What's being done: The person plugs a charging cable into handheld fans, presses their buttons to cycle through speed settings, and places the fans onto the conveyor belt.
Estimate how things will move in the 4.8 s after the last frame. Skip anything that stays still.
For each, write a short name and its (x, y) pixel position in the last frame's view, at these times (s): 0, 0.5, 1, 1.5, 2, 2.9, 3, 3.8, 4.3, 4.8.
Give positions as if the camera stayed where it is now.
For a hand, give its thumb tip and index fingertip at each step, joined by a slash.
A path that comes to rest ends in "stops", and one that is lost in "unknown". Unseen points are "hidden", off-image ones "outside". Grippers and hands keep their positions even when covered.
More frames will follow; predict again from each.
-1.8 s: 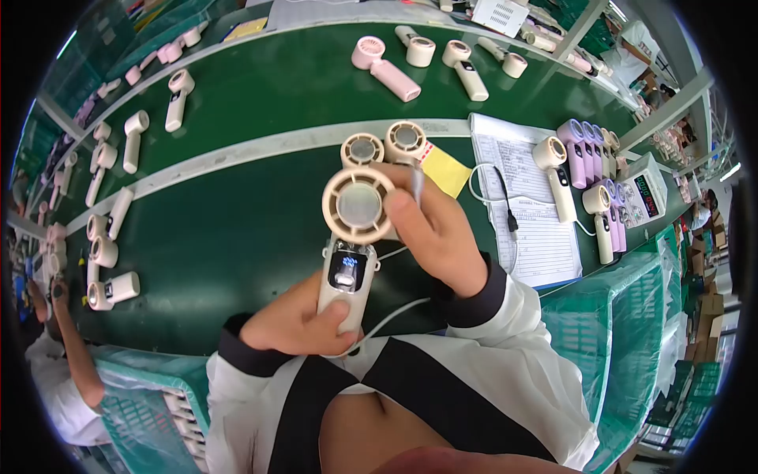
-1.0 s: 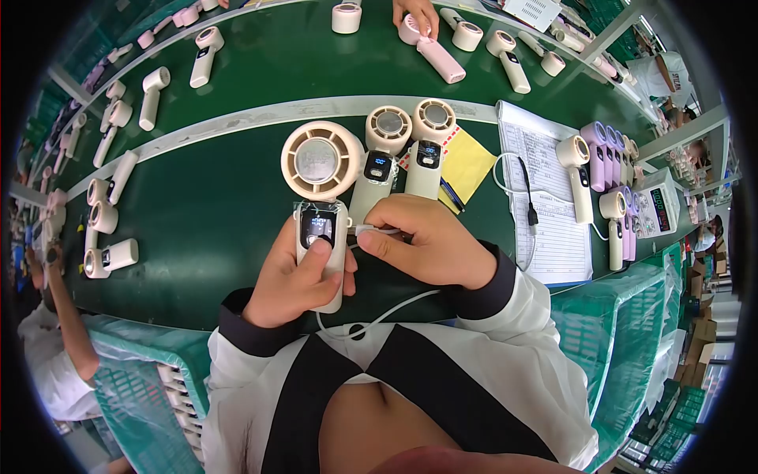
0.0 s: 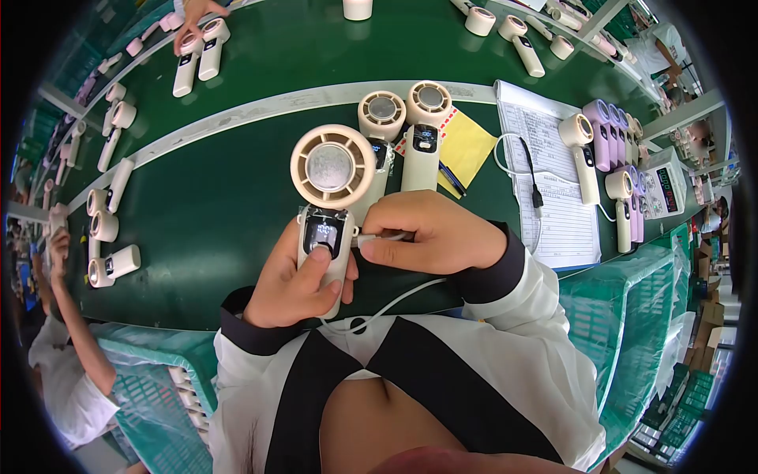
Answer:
cream handheld fan: (327, 219) (347, 209) (316, 88) (314, 29) (396, 27) stops
cream handheld fan: (378, 150) (378, 150) (378, 150) (378, 150) (377, 161) (273, 253) (337, 247) (389, 201) (316, 221) (321, 220)
white charging cable: (397, 301) (395, 303) (334, 280) (348, 238) (343, 278) (342, 292) (408, 292) (406, 288) (394, 304) (392, 304)
left hand: (329, 258)/(339, 226) (334, 246)/(335, 211) (290, 131)/(314, 107) (295, 45)/(287, 45) (363, 195)/(361, 172) (245, 310)/(294, 272) (317, 281)/(329, 239) (372, 280)/(366, 234) (326, 258)/(332, 210) (337, 251)/(336, 207)
right hand: (372, 250)/(382, 247) (368, 239)/(375, 244) (388, 202)/(389, 212) (415, 306)/(392, 316) (393, 309)/(374, 311) (386, 216)/(369, 204) (398, 216)/(373, 182) (422, 171)/(417, 170) (375, 246)/(373, 238) (365, 245)/(371, 246)

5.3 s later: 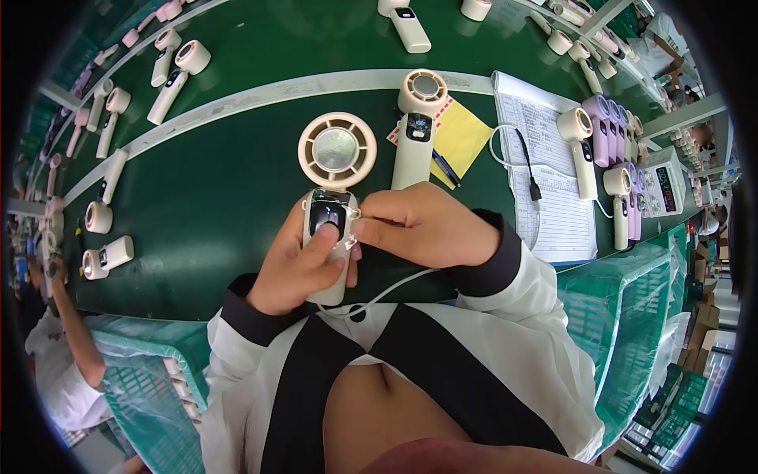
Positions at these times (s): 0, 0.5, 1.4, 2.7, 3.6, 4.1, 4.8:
cream handheld fan: (329, 206) (329, 20) (481, 20) stops
cream handheld fan: (417, 128) (417, 128) (311, 117) (88, 411) (364, 215) (323, 205) (303, 216)
white charging cable: (388, 289) (318, 250) (324, 286) (320, 274) (398, 284) (385, 289) (376, 291)
left hand: (334, 235)/(341, 199) (334, 29)/(324, 34) (325, 146)/(318, 138) (145, 462)/(61, 360) (341, 263)/(334, 223) (330, 263)/(342, 227) (312, 266)/(315, 215)
right hand: (364, 232)/(370, 236) (408, 145)/(435, 146) (424, 127)/(424, 136) (375, 194)/(375, 205) (421, 147)/(376, 138) (382, 180)/(365, 149) (355, 242)/(391, 250)

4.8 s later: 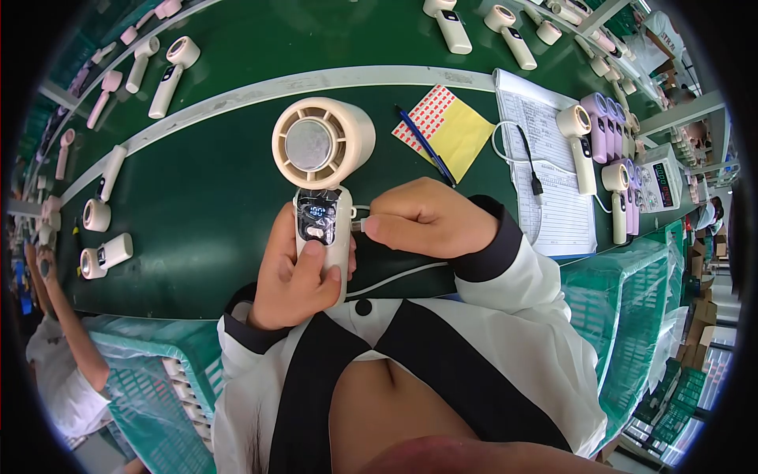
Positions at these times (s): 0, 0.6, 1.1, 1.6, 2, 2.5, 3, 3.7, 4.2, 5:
cream handheld fan: (322, 201) (319, 198) (317, 191) (300, 62) (366, 2) (381, 3) stops
cream handheld fan: (173, 76) (173, 76) (173, 76) (173, 76) (173, 76) (222, 35) (199, 23) (420, 120) (463, 132) (399, 155)
cream handheld fan: (141, 64) (141, 64) (141, 64) (141, 64) (141, 64) (141, 64) (177, 16) (400, 60) (376, 107) (319, 123)
white charging cable: (391, 278) (390, 279) (384, 282) (316, 262) (319, 236) (317, 243) (334, 225) (322, 253) (327, 285) (326, 281)
left hand: (325, 254)/(329, 204) (327, 254)/(330, 208) (329, 239)/(321, 194) (310, 93)/(312, 81) (354, 21)/(343, 21) (230, 58)/(215, 78) (196, 38)/(180, 49) (379, 153)/(375, 118) (313, 177)/(341, 152) (314, 179)/(326, 140)
right hand: (370, 229)/(405, 238) (367, 225)/(392, 234) (357, 214)/(362, 217) (373, 180)/(373, 185) (354, 216)/(362, 210) (361, 220)/(364, 210) (355, 212)/(352, 198) (385, 158)/(387, 136) (445, 130)/(418, 122) (395, 160)/(390, 150)

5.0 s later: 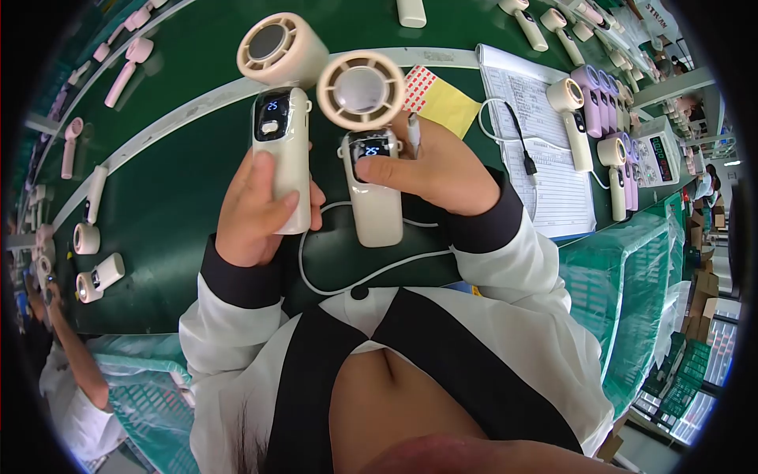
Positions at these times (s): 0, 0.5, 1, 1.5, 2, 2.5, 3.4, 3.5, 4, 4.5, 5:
cream handheld fan: (370, 148) (366, 143) (365, 137) (364, 139) (365, 140) (366, 136) (359, 132) (353, 133) (337, 118) stops
cream handheld fan: (281, 121) (282, 139) (269, 153) (264, 153) (271, 150) (277, 151) (284, 149) (289, 145) (157, 203) (103, 396) (184, 273)
white charging cable: (310, 284) (311, 285) (313, 288) (311, 289) (315, 288) (316, 288) (317, 290) (318, 287) (304, 256) (312, 260) (311, 265)
left hand: (286, 180)/(297, 135) (291, 188)/(291, 134) (287, 204)/(289, 132) (277, 209)/(283, 133) (280, 209)/(284, 136) (282, 210)/(289, 137) (285, 202)/(292, 136) (289, 194)/(293, 135) (177, 243)/(172, 159) (192, 464)/(52, 291) (186, 332)/(223, 257)
right hand: (371, 151)/(366, 140) (379, 169)/(359, 128) (380, 165)/(357, 124) (377, 163)/(357, 126) (376, 167)/(359, 134) (376, 163)/(360, 131) (370, 156)/(367, 139) (362, 153)/(367, 143) (373, 119)/(380, 120) (364, 144)/(355, 161) (403, 110)/(365, 112)

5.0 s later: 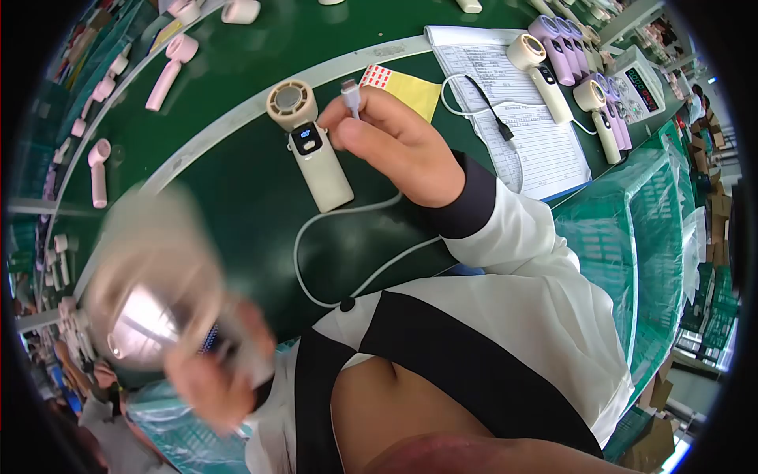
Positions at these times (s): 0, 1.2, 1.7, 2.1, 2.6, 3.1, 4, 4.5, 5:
cream handheld fan: (308, 143) (308, 143) (308, 143) (308, 143) (308, 143) (308, 143) (298, 139) (120, 351) (125, 451)
cream handheld fan: (184, 308) (278, 206) (251, 224) (255, 223) (265, 217) (250, 196) (215, 63) stops
white charging cable: (298, 278) (374, 272) (364, 278) (366, 278) (368, 276) (372, 278) (381, 266) (309, 270) (310, 279)
left hand: (196, 357)/(217, 289) (314, 252)/(306, 208) (283, 254)/(264, 204) (289, 250)/(267, 202) (299, 246)/(280, 204) (261, 218)/(261, 182) (311, 171)/(300, 170) (168, 381)/(109, 268) (179, 464)/(87, 385)
right hand: (343, 115)/(315, 126) (321, 137)/(327, 130) (312, 224)/(315, 227) (314, 220)/(317, 224) (313, 221)/(322, 225) (316, 205)/(321, 211) (326, 158)/(332, 152) (320, 157)/(323, 159) (313, 186)/(317, 186)

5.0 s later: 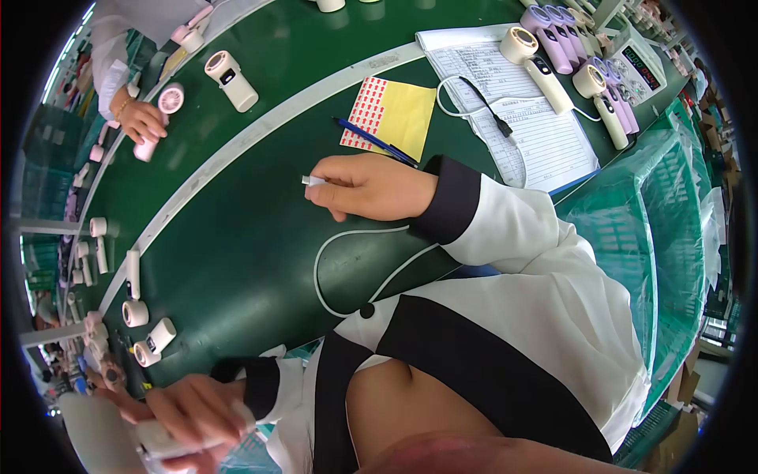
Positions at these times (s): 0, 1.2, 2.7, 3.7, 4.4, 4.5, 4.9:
cream handheld fan: (136, 436) (326, 211) (280, 230) (242, 62) hidden hidden hidden
white charging cable: (317, 284) (386, 257) (362, 274) (304, 267) hidden hidden hidden
left hand: (188, 453)/(107, 381) (345, 265)/(333, 233) (318, 252)/(295, 231) (229, 77)/(218, 81) unknown
right hand: (314, 197)/(320, 197) (330, 152)/(334, 162) (316, 225)/(333, 226) (326, 214)/(336, 205) (328, 205)/(323, 193) (325, 203)/(319, 190) (321, 215)/(310, 202)

